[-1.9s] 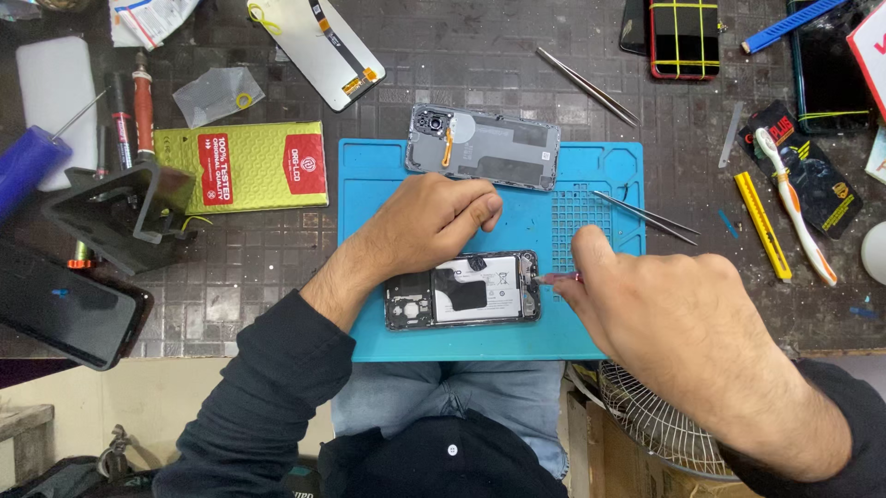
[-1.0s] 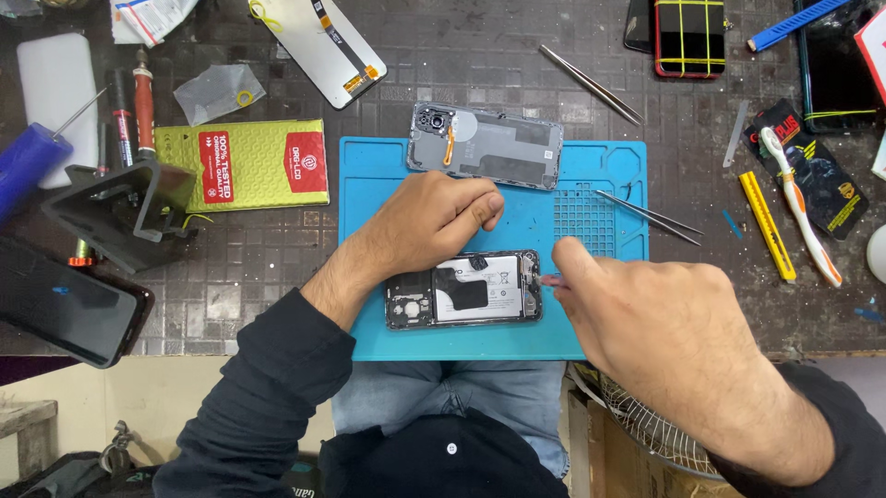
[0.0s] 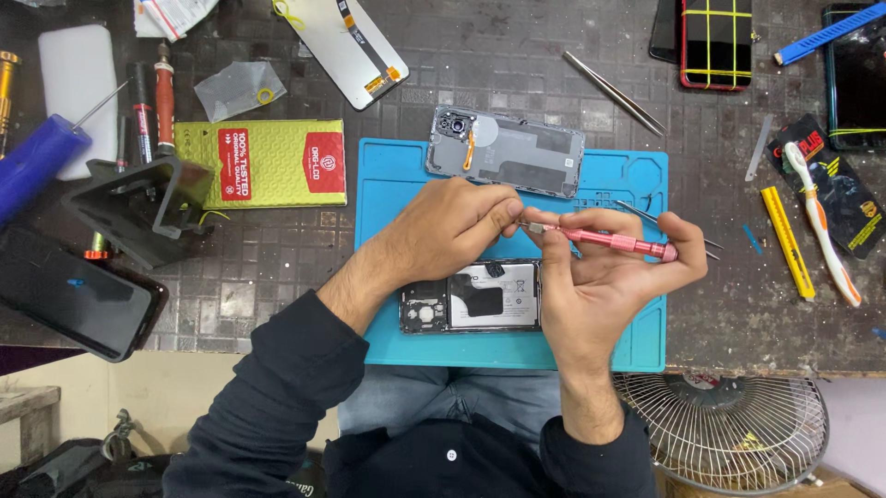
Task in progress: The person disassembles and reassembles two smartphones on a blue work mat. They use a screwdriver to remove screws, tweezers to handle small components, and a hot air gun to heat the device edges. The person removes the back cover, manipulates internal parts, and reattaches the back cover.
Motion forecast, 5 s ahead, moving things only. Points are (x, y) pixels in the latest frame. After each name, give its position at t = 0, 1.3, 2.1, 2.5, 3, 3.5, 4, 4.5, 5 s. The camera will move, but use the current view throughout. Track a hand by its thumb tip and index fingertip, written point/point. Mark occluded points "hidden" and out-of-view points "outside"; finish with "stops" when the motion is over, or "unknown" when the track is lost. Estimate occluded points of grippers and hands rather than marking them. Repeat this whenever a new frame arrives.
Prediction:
pink precision screwdriver: (604, 239) (604, 239) (610, 244) (604, 257) (601, 256) (583, 253) (592, 252) (595, 244) (588, 241)
left hand: (518, 204)/(510, 225) (393, 142)/(476, 179) (337, 123)/(433, 175) (352, 110)/(436, 169) (359, 107)/(436, 171) (360, 111)/(440, 172) (378, 111)/(442, 167) (441, 117)/(447, 88) (454, 138)/(456, 97)
right hand: (548, 222)/(644, 220) (570, 229)/(672, 207) (577, 243)/(691, 237) (573, 264)/(658, 242) (571, 261)/(648, 233) (572, 258)/(603, 235) (583, 263)/(642, 258) (573, 255)/(628, 250) (576, 243)/(610, 226)

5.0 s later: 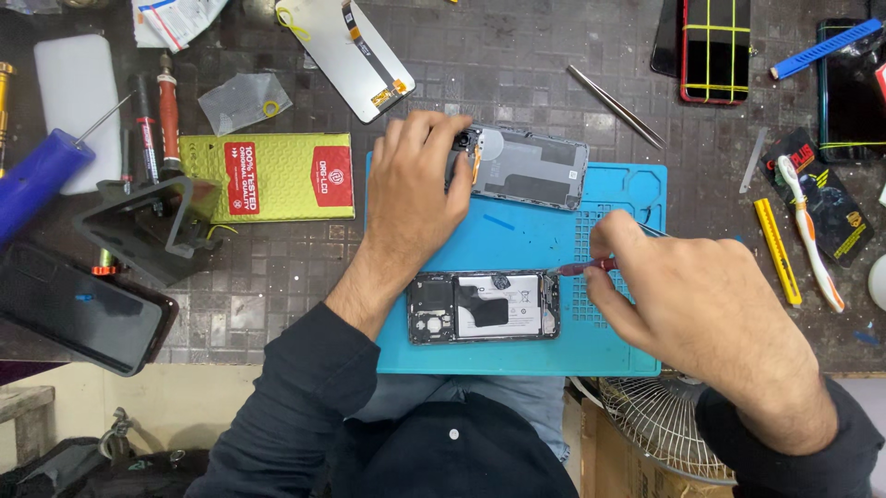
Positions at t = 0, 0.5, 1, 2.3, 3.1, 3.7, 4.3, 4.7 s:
pink precision screwdriver: (592, 266) (599, 266) (598, 268) (615, 275) (607, 278) (624, 249) (628, 255) (617, 251)
left hand: (461, 159)/(464, 120) (475, 160)/(468, 151) (473, 148)/(464, 142) (529, 220)/(514, 255) (529, 220)/(521, 253) (501, 209)/(534, 252) (434, 319)/(412, 271) (421, 362)/(396, 271)
right hand: (582, 268)/(614, 251) (575, 272)/(623, 267) (574, 270)/(622, 263) (570, 260)/(678, 263) (557, 259)/(651, 268) (595, 244)/(682, 217) (597, 247)/(690, 224) (589, 247)/(688, 221)

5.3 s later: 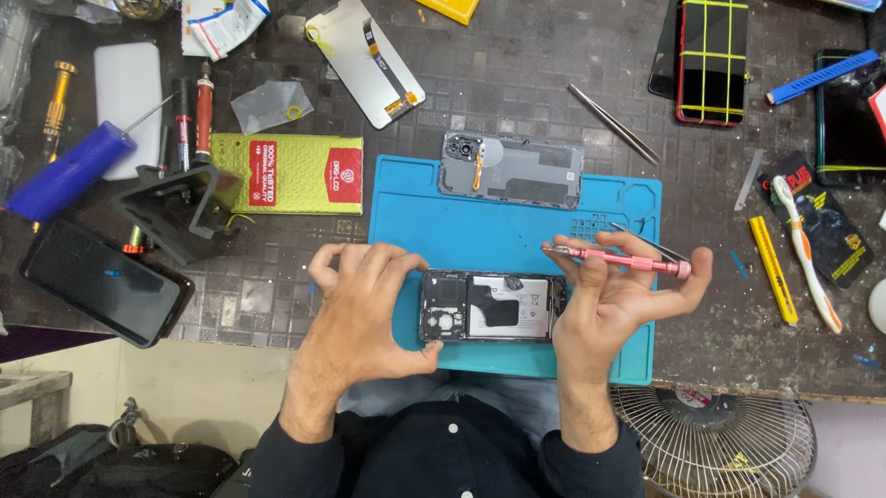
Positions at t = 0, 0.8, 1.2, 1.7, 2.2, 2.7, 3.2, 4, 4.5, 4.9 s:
pink precision screwdriver: (620, 260) (488, 310) (474, 315) (465, 284) (457, 288) (450, 287) hidden hidden hidden hidden
opened smartphone with exposed battery: (493, 306) (503, 298) (501, 297) (502, 300) (504, 301) (508, 296) (538, 293) (439, 299) (441, 312) (439, 315)
right hand: (593, 250)/(695, 250) (467, 325)/(519, 300) (456, 329)/(496, 301) (453, 295)/(473, 257) (448, 297)/(471, 272) (446, 295)/(465, 274) (442, 301)/(445, 277) (433, 283)/(458, 266) (438, 295)/(475, 281) (430, 296)/(465, 279)

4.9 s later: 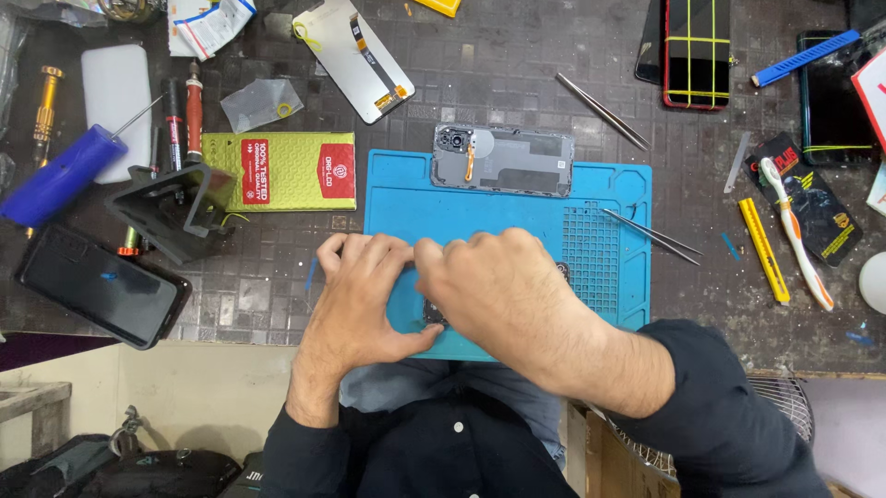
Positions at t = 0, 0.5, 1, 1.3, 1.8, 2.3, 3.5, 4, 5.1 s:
pink precision screwdriver: hidden hidden (602, 161) (669, 139) (680, 141) (652, 145) (636, 151) stops
opened smartphone with exposed battery: (433, 311) (431, 313) (493, 294) (495, 292) (496, 293) (495, 291) (494, 297) (486, 306) (483, 293)
left hand: (436, 333)/(418, 262) (433, 334)/(425, 259) (433, 333)/(423, 258) (435, 334)/(423, 258) (436, 333)/(424, 257) (436, 331)/(424, 255) (438, 341)/(421, 262) (434, 353)/(406, 268) (442, 339)/(399, 271)
right hand: (422, 291)/(455, 273) (427, 300)/(470, 291) (598, 158)/(613, 175) (687, 139)/(688, 170) (701, 149)/(699, 169) (672, 164)/(674, 166) (652, 174)/(661, 172) (658, 168)/(674, 163) (514, 338)/(523, 292)

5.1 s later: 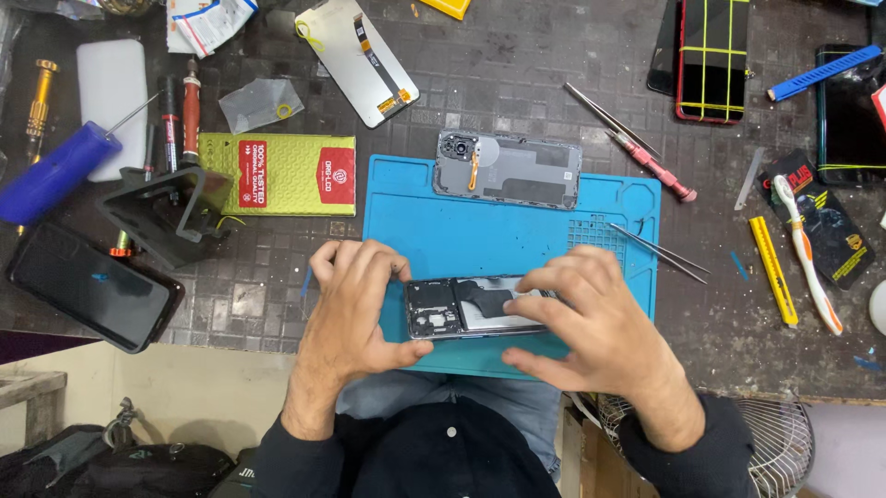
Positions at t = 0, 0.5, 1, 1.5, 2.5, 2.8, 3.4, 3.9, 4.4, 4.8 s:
opened smartphone with exposed battery: (482, 306) (528, 271) (641, 270) (765, 315) (494, 297) stops
left hand: (437, 354)/(396, 279) (384, 331)/(396, 262) (386, 317)/(407, 260) (388, 315)/(408, 261) (396, 312)/(414, 262) (403, 309)/(414, 261) (412, 300)/(414, 260) (426, 306)/(412, 257) (463, 351)/(473, 287) (465, 343)/(473, 290)
right hand: (512, 354)/(522, 308) (550, 290)/(561, 276) (653, 302)/(631, 264) (747, 345)/(764, 275) (507, 328)/(516, 298) (502, 341)/(512, 277) (506, 344)/(523, 283) (504, 345)/(513, 284) (502, 345)/(529, 273) (501, 346)/(518, 280)

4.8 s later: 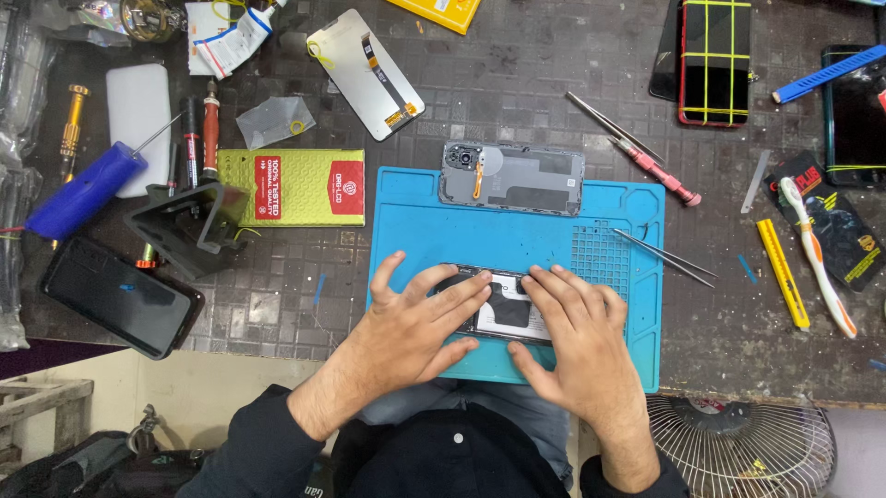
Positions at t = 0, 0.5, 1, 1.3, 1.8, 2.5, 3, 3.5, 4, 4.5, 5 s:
phone back cover, light blue with gray inside: (512, 177) (512, 177) (512, 177) (518, 176) (539, 238) (523, 289) (572, 265) (567, 267) (518, 285) (487, 299) (497, 325)
left hand: (476, 344)/(483, 291) (485, 361)/(480, 287) (440, 311)/(439, 267) (435, 309)/(433, 264) (437, 298)/(426, 259) (464, 309)/(469, 284) (393, 308)/(409, 307) (403, 322)/(416, 324) (445, 336)/(438, 316) (474, 326)/(443, 325) (495, 349)/(476, 348)
right hand: (511, 347)/(528, 282) (514, 351)/(533, 283) (556, 226)/(566, 156) (548, 226)/(562, 154) (587, 252)/(587, 263) (545, 339)/(549, 329) (585, 312)/(591, 307) (587, 315)/(592, 310) (542, 335)/(549, 318) (506, 342)/(514, 327) (526, 328)/(533, 321)

